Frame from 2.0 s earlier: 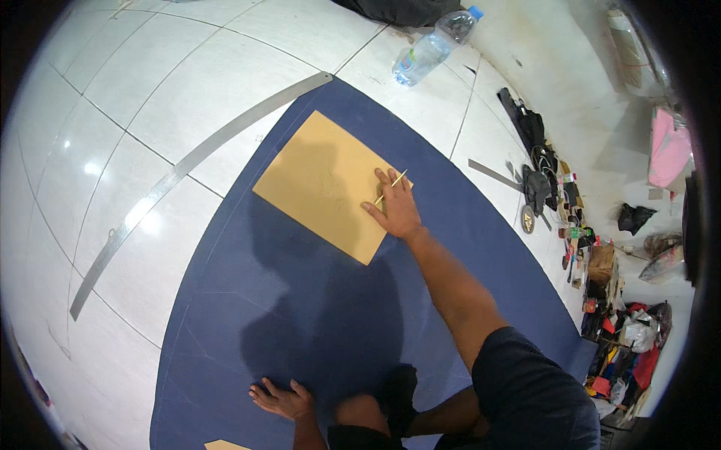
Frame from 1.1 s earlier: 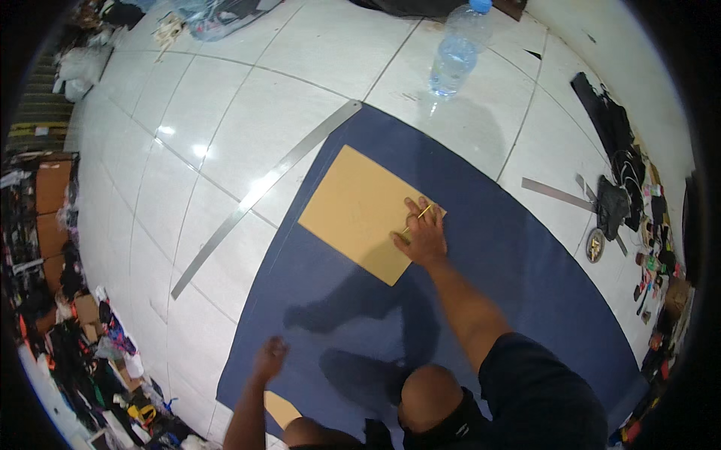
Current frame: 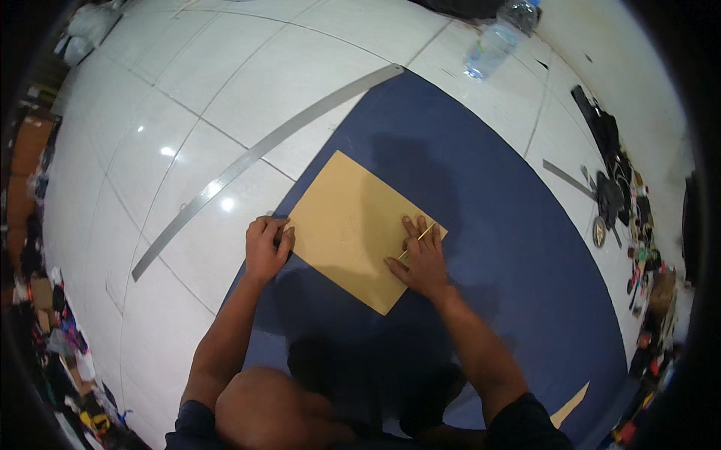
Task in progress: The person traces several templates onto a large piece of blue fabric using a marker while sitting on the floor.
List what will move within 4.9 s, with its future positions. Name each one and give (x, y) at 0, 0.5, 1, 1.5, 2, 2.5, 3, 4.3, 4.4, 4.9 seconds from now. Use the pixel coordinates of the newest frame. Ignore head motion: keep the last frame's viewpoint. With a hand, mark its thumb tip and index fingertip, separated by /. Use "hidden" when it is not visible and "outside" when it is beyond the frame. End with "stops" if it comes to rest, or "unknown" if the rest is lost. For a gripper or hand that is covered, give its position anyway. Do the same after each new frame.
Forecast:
tan rectangular cardboard template: (363, 229) (422, 187) (412, 159) stops
thin yellow marker pen: (418, 240) (482, 215) (478, 187) (478, 190) (479, 121) (447, 88) (443, 76) (424, 91) (419, 88) (413, 93)
large blue fabric sheet: (434, 298) (434, 298) (434, 298) (434, 298) (434, 298) (452, 279) (453, 278) (448, 287) (447, 287) (452, 282)
left hand: (288, 231)/(284, 220) (317, 168)/(317, 158) (349, 147)/(353, 131) stops
right hand: (392, 259)/(407, 235) (453, 215)/(479, 198) (448, 187)/(473, 168) (449, 191)/(469, 182) (455, 119)/(460, 125) (432, 101)/(437, 91) (417, 90)/(422, 81) (417, 109)/(409, 100) (416, 108)/(409, 99) (413, 113)/(411, 95)

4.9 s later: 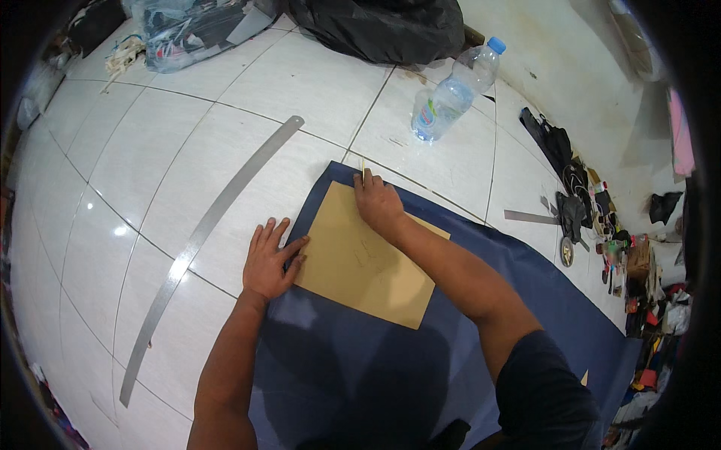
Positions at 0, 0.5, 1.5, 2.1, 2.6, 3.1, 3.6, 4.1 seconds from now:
tan rectangular cardboard template: (370, 254) (371, 252) (332, 342) (338, 338) (332, 343) stops
thin yellow marker pen: (363, 172) (422, 150) (392, 374) (409, 373) stops
large blue fabric sheet: (430, 343) (391, 404) stops
left hand: (301, 257)/(305, 238) (305, 255)/(309, 237) (304, 391)/(305, 384) (246, 344)/(233, 333) (256, 345)/(239, 326) stops
right hand: (365, 196)/(360, 175) (406, 169)/(403, 148) (370, 384)/(378, 365) (386, 384)/(390, 365) (382, 384)/(388, 364) stops

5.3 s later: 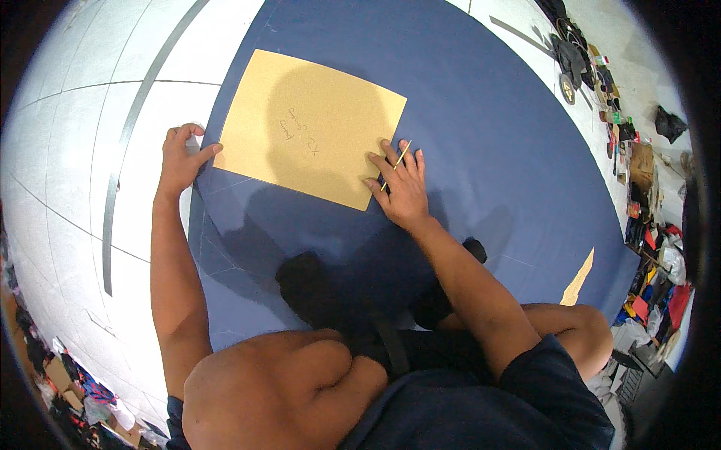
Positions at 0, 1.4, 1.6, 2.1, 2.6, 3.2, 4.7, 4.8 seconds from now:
tan rectangular cardboard template: (310, 126) (307, 125) (306, 126) (306, 125) (310, 125) (297, 105) (313, 125) (313, 123)
thin yellow marker pen: (397, 164) (401, 166) (397, 165) (397, 163) (407, 156) (480, 109) (409, 139) (410, 137)
left hand: (215, 149)/(200, 134) (222, 152)/(206, 136) (219, 153)/(202, 137) (220, 147)/(202, 134) (243, 133)/(229, 131) (192, 102)/(190, 99) (280, 165)/(264, 150) (248, 157)/(234, 149)
right hand: (366, 182)/(371, 156) (373, 183)/(377, 157) (371, 182)/(375, 156) (370, 181)/(373, 155) (380, 171)/(387, 148) (411, 124)/(415, 112) (386, 166)/(389, 142) (386, 166)/(389, 142)

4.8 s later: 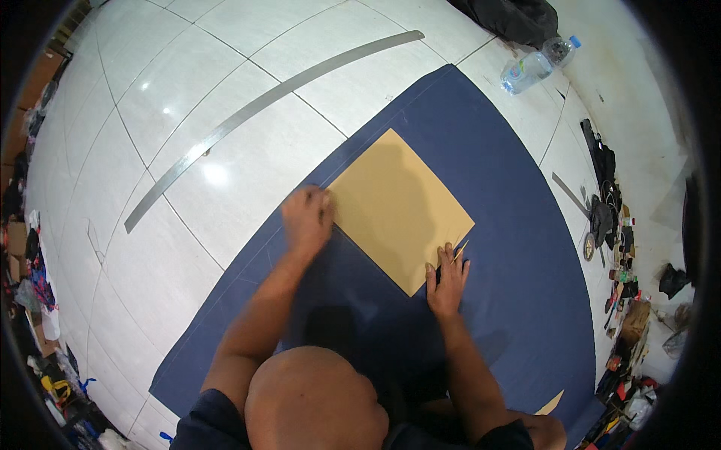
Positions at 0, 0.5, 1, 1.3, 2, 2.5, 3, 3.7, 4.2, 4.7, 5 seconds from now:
left hand: (334, 207)/(328, 194) (321, 190)/(304, 168) (318, 193)/(304, 169) (317, 193)/(303, 169) (316, 194)/(301, 171) (318, 190)/(303, 166) (360, 161)/(372, 143) (359, 160)/(370, 142) (321, 190)/(329, 168) (312, 192)/(325, 172) (312, 191)/(325, 171)
right hand: (431, 268)/(442, 250) (428, 266)/(440, 247) (428, 266)/(439, 247) (426, 267)/(438, 248) (425, 267)/(437, 248) (425, 268)/(438, 249) (425, 270)/(438, 251) (425, 268)/(438, 250) (422, 267)/(436, 249) (415, 270)/(434, 249) (412, 274)/(434, 250)

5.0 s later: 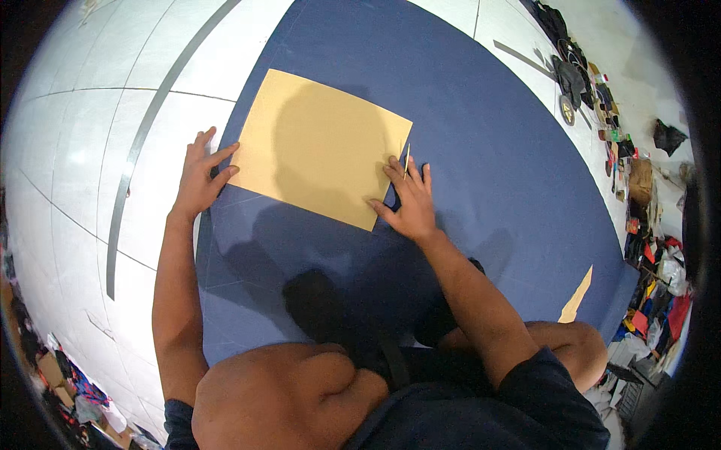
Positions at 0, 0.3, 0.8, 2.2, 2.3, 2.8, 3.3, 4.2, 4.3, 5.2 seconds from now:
thin yellow marker pen: (407, 161) (404, 171) (406, 169) (405, 169) (406, 168) (409, 171) (409, 172) (405, 171) (404, 170) (420, 137)
left hand: (232, 170)/(235, 144) (233, 169)/(235, 145) (234, 168)/(239, 146) (233, 168)/(237, 145) (233, 168)/(238, 145) (237, 168)/(240, 146) (236, 169)/(238, 146) (232, 170)/(236, 146) (230, 169)/(236, 143) (327, 175)/(292, 148)
right hand: (372, 203)/(387, 168) (371, 215)/(385, 178) (373, 214)/(387, 176) (374, 215)/(387, 177) (373, 215)/(387, 177) (377, 214)/(389, 177) (375, 215)/(388, 179) (373, 215)/(385, 179) (373, 215)/(385, 179) (396, 168)/(391, 143)

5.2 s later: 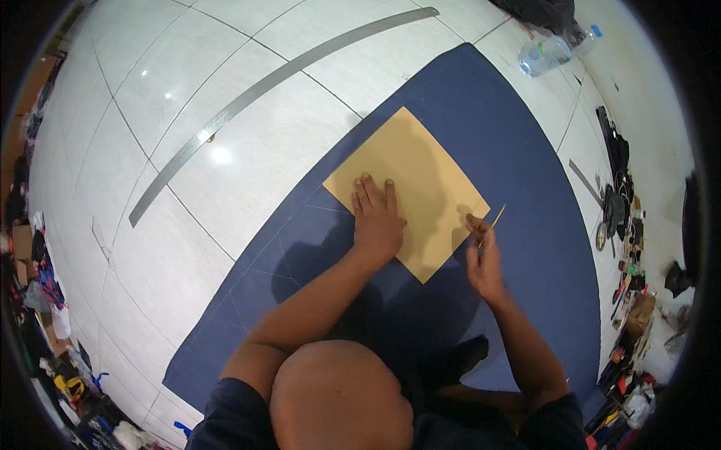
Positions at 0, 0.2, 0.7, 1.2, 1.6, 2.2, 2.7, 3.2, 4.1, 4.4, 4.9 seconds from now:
thin yellow marker pen: (493, 223) (461, 218) (363, 205) (363, 209) (339, 185) (342, 172) (413, 109) (416, 105) (487, 210) stops
left hand: (403, 219)/(385, 183) (406, 216)/(387, 183) (413, 218)/(395, 188) (413, 219)/(400, 194) (416, 221)/(403, 201) (407, 222)/(396, 193) (404, 221)/(394, 178) (402, 222)/(406, 171) (394, 224)/(430, 180) (392, 214)/(438, 188) (433, 239)/(468, 202)
right hand: (465, 240)/(468, 218) (434, 194)/(424, 184) (363, 213)/(356, 205) (362, 214)/(359, 210) (339, 189)/(337, 185) (341, 171)/(341, 170) (407, 110)/(409, 110) (414, 105)/(414, 105) (484, 206)/(482, 204) (488, 212)/(486, 209) (487, 212)/(488, 210)

